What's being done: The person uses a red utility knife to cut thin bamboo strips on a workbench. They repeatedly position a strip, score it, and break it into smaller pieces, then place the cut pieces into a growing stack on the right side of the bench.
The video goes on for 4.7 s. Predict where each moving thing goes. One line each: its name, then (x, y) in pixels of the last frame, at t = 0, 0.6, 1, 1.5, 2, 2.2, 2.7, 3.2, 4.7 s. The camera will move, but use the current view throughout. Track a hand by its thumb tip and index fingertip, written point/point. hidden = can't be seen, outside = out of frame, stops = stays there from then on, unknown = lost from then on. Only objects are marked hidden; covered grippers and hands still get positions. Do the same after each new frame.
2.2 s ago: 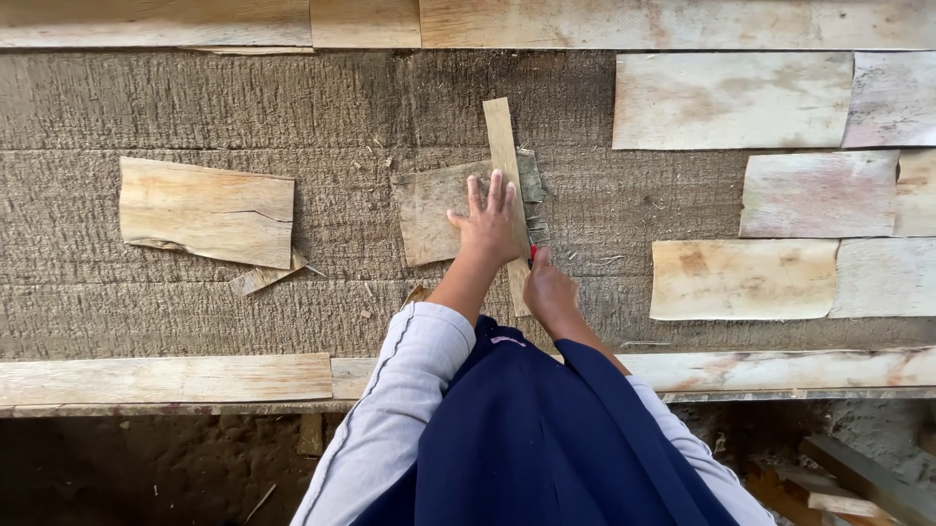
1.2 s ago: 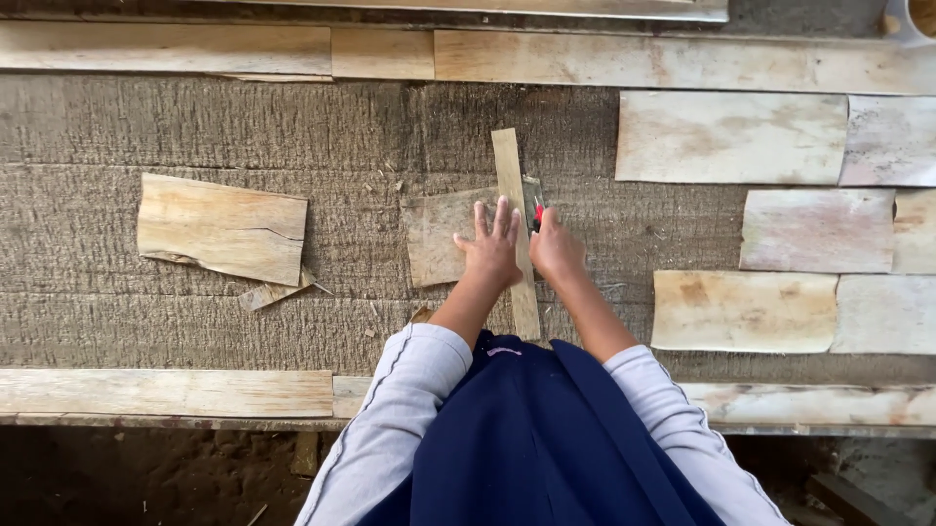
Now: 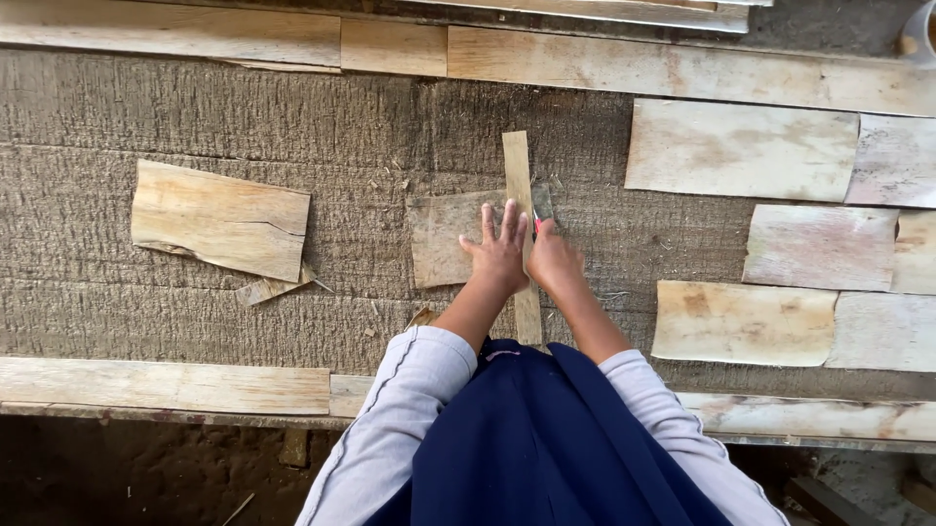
red utility knife: (538, 228) (543, 208) (539, 206) (540, 236) (547, 269) (545, 280) (544, 293) stops
right hand: (533, 249)/(544, 233) (533, 230)/(544, 223) (531, 228)/(543, 218) (530, 267)/(546, 246) (544, 290)/(549, 281) (543, 302)/(547, 293) (539, 314)/(548, 304) stops

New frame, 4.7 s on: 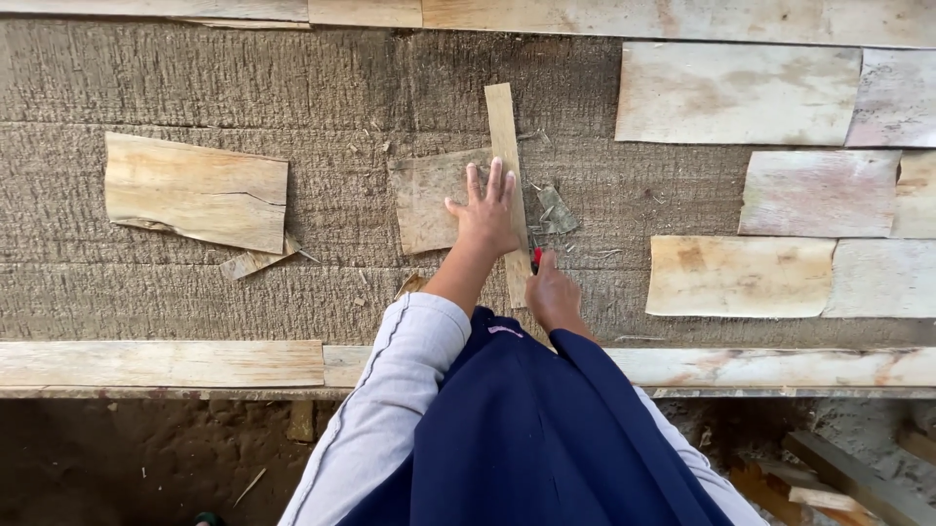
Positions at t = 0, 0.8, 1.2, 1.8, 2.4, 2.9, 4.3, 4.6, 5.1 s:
red utility knife: (537, 257) (537, 259) (541, 259) (539, 251) (546, 261) (551, 270) stops
long narrow wooden straightedge: (510, 194) (512, 195) (513, 196) (510, 196) (544, 177) (547, 190) (517, 196) stops
gray mottled veneer sheet: (455, 200) (456, 201) (457, 201) (455, 201) (458, 200) (456, 203) (608, 220) (663, 205) (693, 191)
left hand: (511, 242)/(510, 180) (511, 242)/(510, 179) (510, 242)/(512, 179) (506, 238)/(510, 180) (418, 212)/(382, 192) (422, 213)/(399, 203) (546, 220)/(538, 196) (601, 214)/(596, 184) (619, 215)/(619, 186)
right hand: (533, 279)/(541, 269) (532, 278)/(541, 266) (532, 274)/(543, 259) (530, 262)/(546, 254) (539, 251)/(543, 237) (516, 233)/(522, 221) (666, 255)/(674, 238) (712, 236)/(717, 220) (737, 224)/(742, 209)

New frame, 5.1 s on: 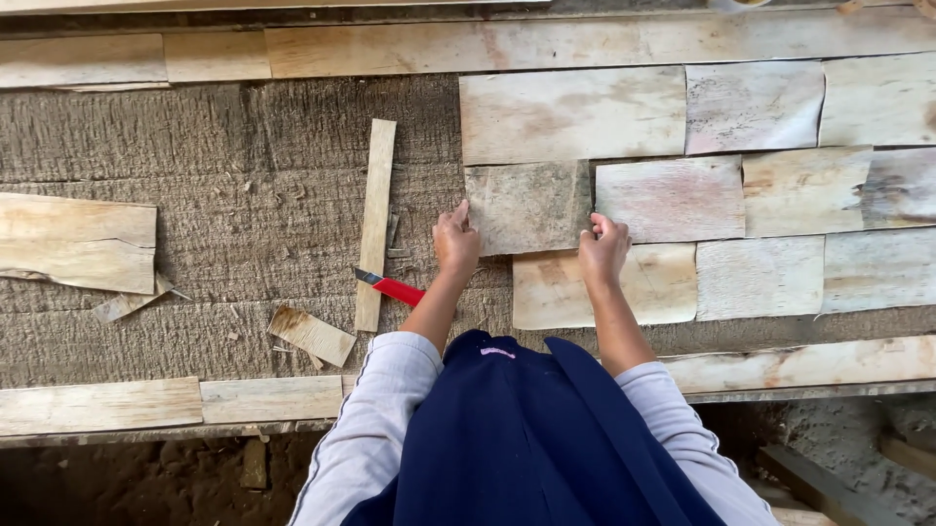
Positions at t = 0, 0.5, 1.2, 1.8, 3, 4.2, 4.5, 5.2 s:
red utility knife: (393, 288) (393, 288) (393, 288) (393, 288) (408, 307) (387, 285) (386, 252) (474, 254)
long narrow wooden straightedge: (374, 225) (374, 225) (374, 225) (374, 225) (374, 225) (369, 219) (294, 228) (269, 242)
left hand: (470, 235)/(468, 207) (479, 230)/(474, 203) (481, 229)/(474, 205) (483, 228)/(476, 203) (403, 269)/(402, 245) (352, 283)/(332, 246) (312, 284)/(265, 261) (431, 249)/(438, 239)
right hand: (585, 235)/(591, 221) (589, 233)/(592, 222) (592, 237)/(598, 226) (588, 236)/(596, 224) (428, 326)/(418, 303) (398, 304)/(405, 288) (402, 275)/(407, 254) (472, 267)/(488, 255)

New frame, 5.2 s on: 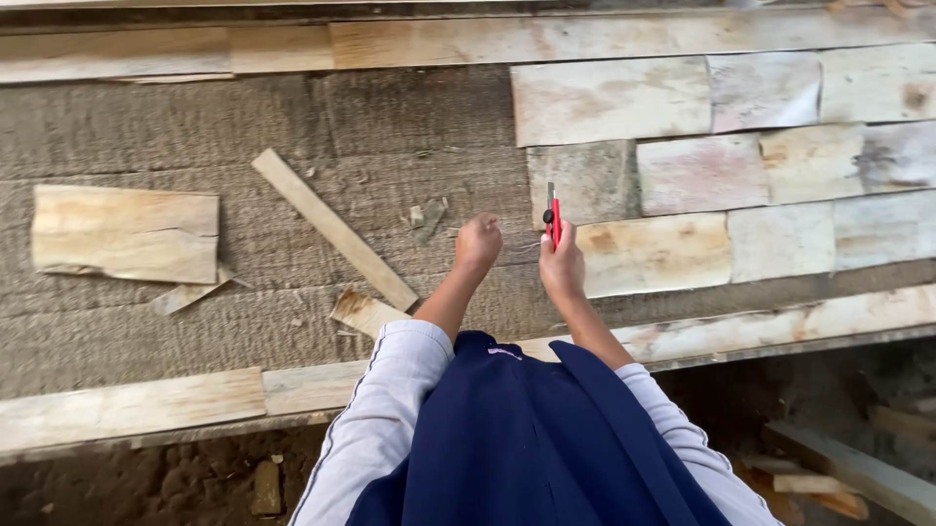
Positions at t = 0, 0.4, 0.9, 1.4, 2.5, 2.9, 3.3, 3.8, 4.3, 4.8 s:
red utility knife: (554, 219) (627, 193) (644, 172) (650, 162) (516, 106) (511, 118) (509, 124) (508, 124) (510, 127) (534, 143)
gray mottled veneer sheet: (582, 183) (581, 183) (579, 183) (573, 173) (446, 109) (447, 110) (449, 110) (451, 111) (452, 113) (448, 106)
left hand: (493, 228)/(497, 219) (538, 215)/(526, 196) (540, 206)/(530, 191) (530, 197)/(520, 179) (396, 144)/(385, 115) (403, 141)/(387, 113) (405, 137)/(389, 111) (406, 134)/(392, 111) (408, 137)/(391, 112) (426, 153)/(413, 120)
right hand: (546, 235)/(557, 225) (614, 210)/(628, 208) (627, 196)/(644, 190) (630, 184)/(639, 178) (491, 132)/(499, 121) (497, 129)/(508, 110) (493, 138)/(502, 116) (495, 138)/(503, 116) (496, 140)/(505, 119) (525, 155)/(534, 145)

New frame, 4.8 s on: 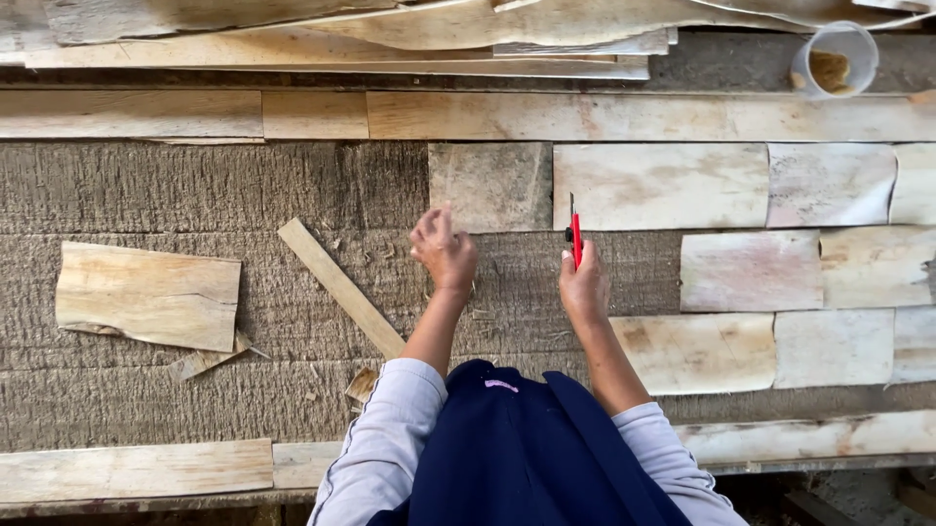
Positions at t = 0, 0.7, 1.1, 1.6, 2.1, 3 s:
red utility knife: (576, 237) (593, 351) (611, 356) (497, 342) (421, 345) (427, 351)
long narrow wooden straightedge: (347, 292) (347, 292) (347, 292) (361, 294) (366, 284) (372, 278)
small gray-green veneer offcut: (455, 302) (455, 302) (455, 302) (455, 302) (455, 302) (433, 296)
left hand: (461, 237)/(451, 205) (572, 358)/(568, 348) (583, 367)/(581, 351) (435, 372)/(408, 353) (382, 361)/(341, 338) (361, 325)/(334, 316)
right hand: (566, 253)/(576, 241) (595, 379)/(609, 370) (616, 385)/(627, 374) (498, 368)/(510, 355) (418, 346)/(438, 339) (441, 308)/(430, 303)

